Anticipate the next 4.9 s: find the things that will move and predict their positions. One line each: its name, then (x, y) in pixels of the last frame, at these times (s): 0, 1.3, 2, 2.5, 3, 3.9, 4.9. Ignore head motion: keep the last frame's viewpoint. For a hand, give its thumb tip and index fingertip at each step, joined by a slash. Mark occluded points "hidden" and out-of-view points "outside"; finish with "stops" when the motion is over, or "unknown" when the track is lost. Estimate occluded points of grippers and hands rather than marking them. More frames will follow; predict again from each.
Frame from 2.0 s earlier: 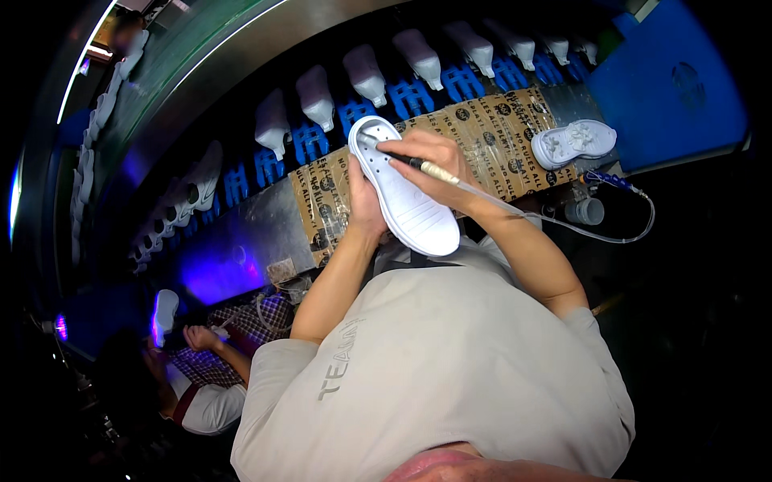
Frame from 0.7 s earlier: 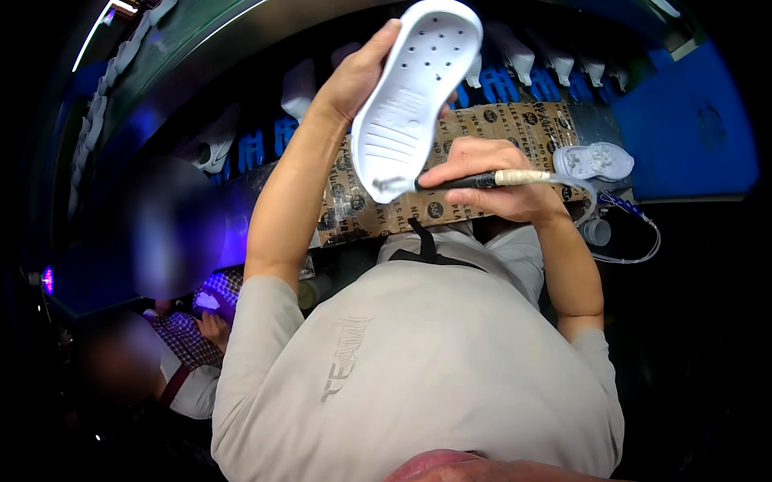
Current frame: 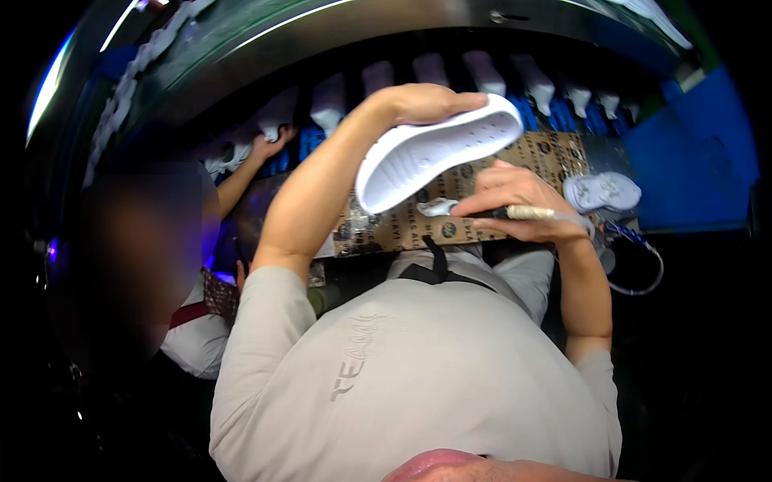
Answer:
glue brush with hose: (492, 212) (537, 148) (500, 188) (500, 186) (514, 178) (455, 169) (453, 222)
white shoe sole: (437, 151) outside outside stops
white shoe sole: hidden hidden outside outside (316, 100) (413, 188) (373, 114)
left hand: (492, 100)/(476, 111) outside (233, 3)/(208, 2) (240, 6)/(216, 16) (225, 110)/(248, 76) (377, 146)/(422, 139) (311, 75)/(390, 61)
right hand: (475, 215)/(458, 200) (522, 155)/(517, 130) (494, 193)/(494, 179) (493, 189)/(492, 175) (503, 178)/(503, 168) (438, 178)/(428, 160) (431, 242)/(414, 222)

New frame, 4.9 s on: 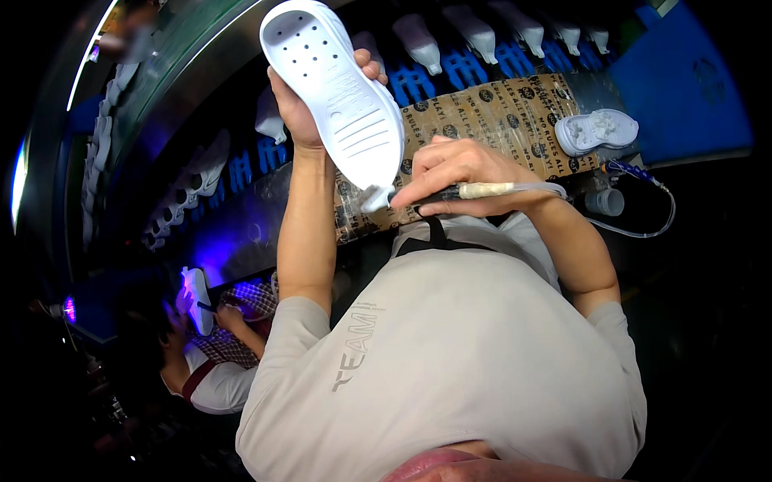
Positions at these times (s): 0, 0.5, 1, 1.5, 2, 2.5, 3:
glue brush with hose: (444, 193) (445, 165) (453, 149) (490, 124) (534, 116) (511, 150) (503, 146)
white shoe sole: (338, 96) (407, 93) (390, 123) (370, 129) (273, 10) outside outside
left hand: (262, 74)/(340, 38) (392, 31)/(420, 53) (412, 66)/(412, 89) (387, 69)/(391, 95) outside (127, 108)/(110, 121) (111, 148)/(92, 164)
right hand: (425, 218)/(402, 201) (430, 186)/(407, 170) (442, 171)/(417, 158) (471, 144)/(449, 129) (517, 123)/(507, 101) (498, 157)/(490, 142) (493, 156)/(484, 138)

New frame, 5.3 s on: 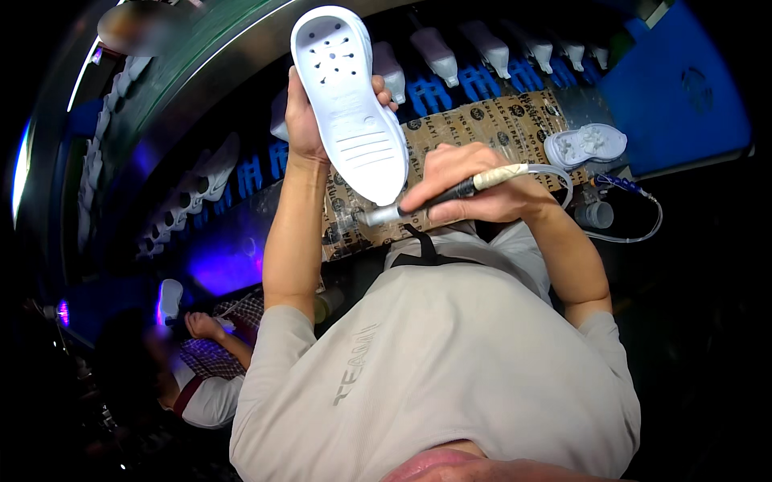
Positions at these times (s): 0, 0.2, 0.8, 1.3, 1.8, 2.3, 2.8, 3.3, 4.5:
glue brush with hose: (449, 194) (452, 195) (464, 158) (490, 144) (509, 135) (480, 149) (472, 165) (468, 156) (446, 138)
white shoe sole: (350, 106) (378, 101) (400, 132) (374, 141) (347, 105) outside stops
white shoe sole: hidden hidden hidden hidden hidden hidden (142, 45) (155, 62) (402, 174)
left hand: (291, 70)/(367, 55) (341, 43)/(407, 58) (425, 71)/(421, 95) (395, 77)/(394, 100) (329, 31)/(363, 51) (166, 46)/(157, 50) (138, 67)/(119, 77) (134, 89)/(127, 96) (362, 139)/(403, 125)
right hand: (431, 224)/(407, 205) (431, 216)/(411, 198) (445, 185)/(424, 171) (462, 169)/(442, 155) (483, 155)/(470, 128) (466, 154)/(460, 136) (460, 165)/(455, 150) (457, 159)/(453, 144) (424, 159)/(411, 141)

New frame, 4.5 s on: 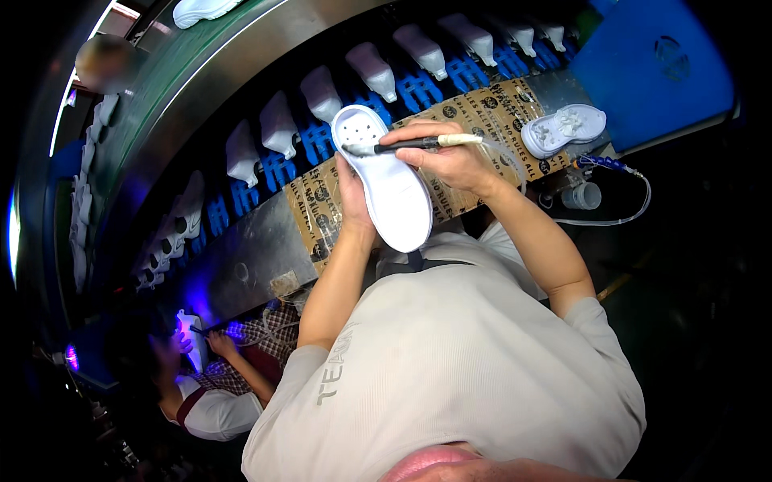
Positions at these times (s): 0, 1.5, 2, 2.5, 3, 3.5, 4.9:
glue brush with hose: (416, 143) (413, 192) (423, 170) (440, 142) (466, 122) (447, 166) (451, 167)
white shoe sole: (384, 181) (365, 121) (355, 155) (330, 161) (158, 36) (149, 19) (149, 19)
left hand: (336, 154)/(376, 134) (345, 62)/(387, 74) (372, 96)/(379, 117) (342, 105)/(351, 128) (126, 13)/outside (88, 206)/(79, 225) (118, 163)/(103, 182)
right hand: (397, 167)/(382, 151) (409, 207)/(384, 199) (412, 189)/(385, 179) (422, 160)/(400, 149) (461, 135)/(448, 118) (439, 175)/(430, 164) (443, 172)/(437, 160)

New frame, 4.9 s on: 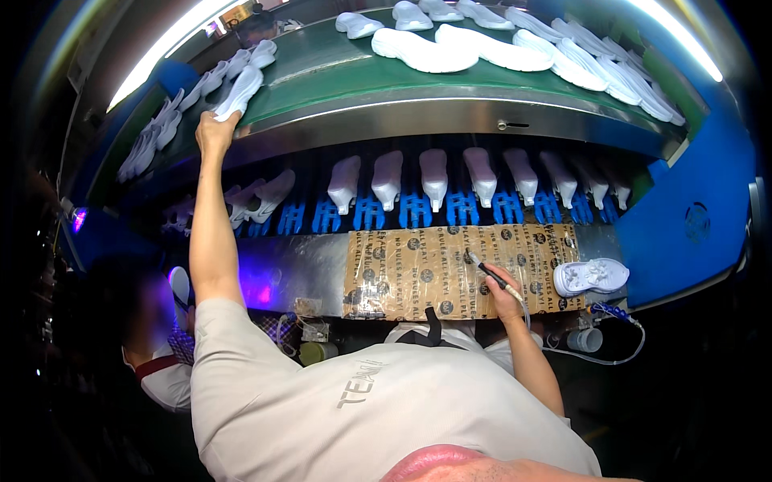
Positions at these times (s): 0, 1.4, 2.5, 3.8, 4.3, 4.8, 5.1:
glue brush with hose: (495, 277) (462, 282) (542, 320) (519, 289) (525, 275) (511, 268) (492, 284)
white shoe sole: (239, 93) (422, 243) (528, 228) (437, 242) (422, 219) (357, 61) (357, 61)
left hand: (239, 112)/(214, 115) (401, 208)/(446, 211) (565, 186)/(567, 212) (480, 200)/(472, 212) (439, 163)/(445, 182) (292, 53)/(279, 50) (283, 62)/(261, 54)
right hand: (487, 279)/(486, 268) (449, 287)/(442, 269) (525, 327)/(523, 311) (495, 301)/(486, 283) (504, 287)/(498, 265) (500, 269)/(500, 255) (485, 282)/(485, 267)

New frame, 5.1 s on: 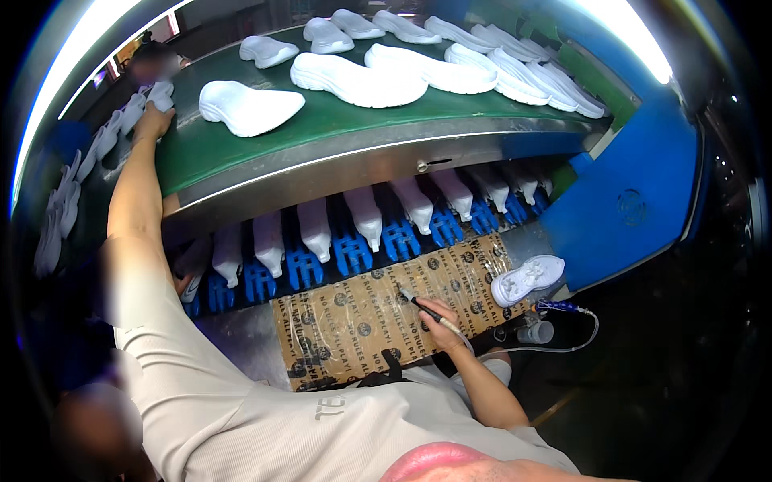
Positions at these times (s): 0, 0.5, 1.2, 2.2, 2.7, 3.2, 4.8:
glue brush with hose: (431, 313) (425, 308) (449, 300) (403, 359) (430, 365) (442, 357) (476, 321)
white shoe sole: hidden (136, 123) (361, 343) (356, 286) (378, 269) (412, 294) (250, 85)
left hand: (170, 109)/(147, 102) (117, 137)/(106, 141) (321, 309)/(372, 304) (317, 254)/(371, 247) (341, 212)/(413, 223) (459, 246)/(441, 260) (220, 11)/(263, 9)
right hand: (422, 313)/(419, 299) (415, 310)/(413, 297) (439, 303)/(435, 290) (389, 361)/(376, 349) (412, 378)/(398, 368) (421, 367)/(408, 359) (463, 333)/(456, 314)

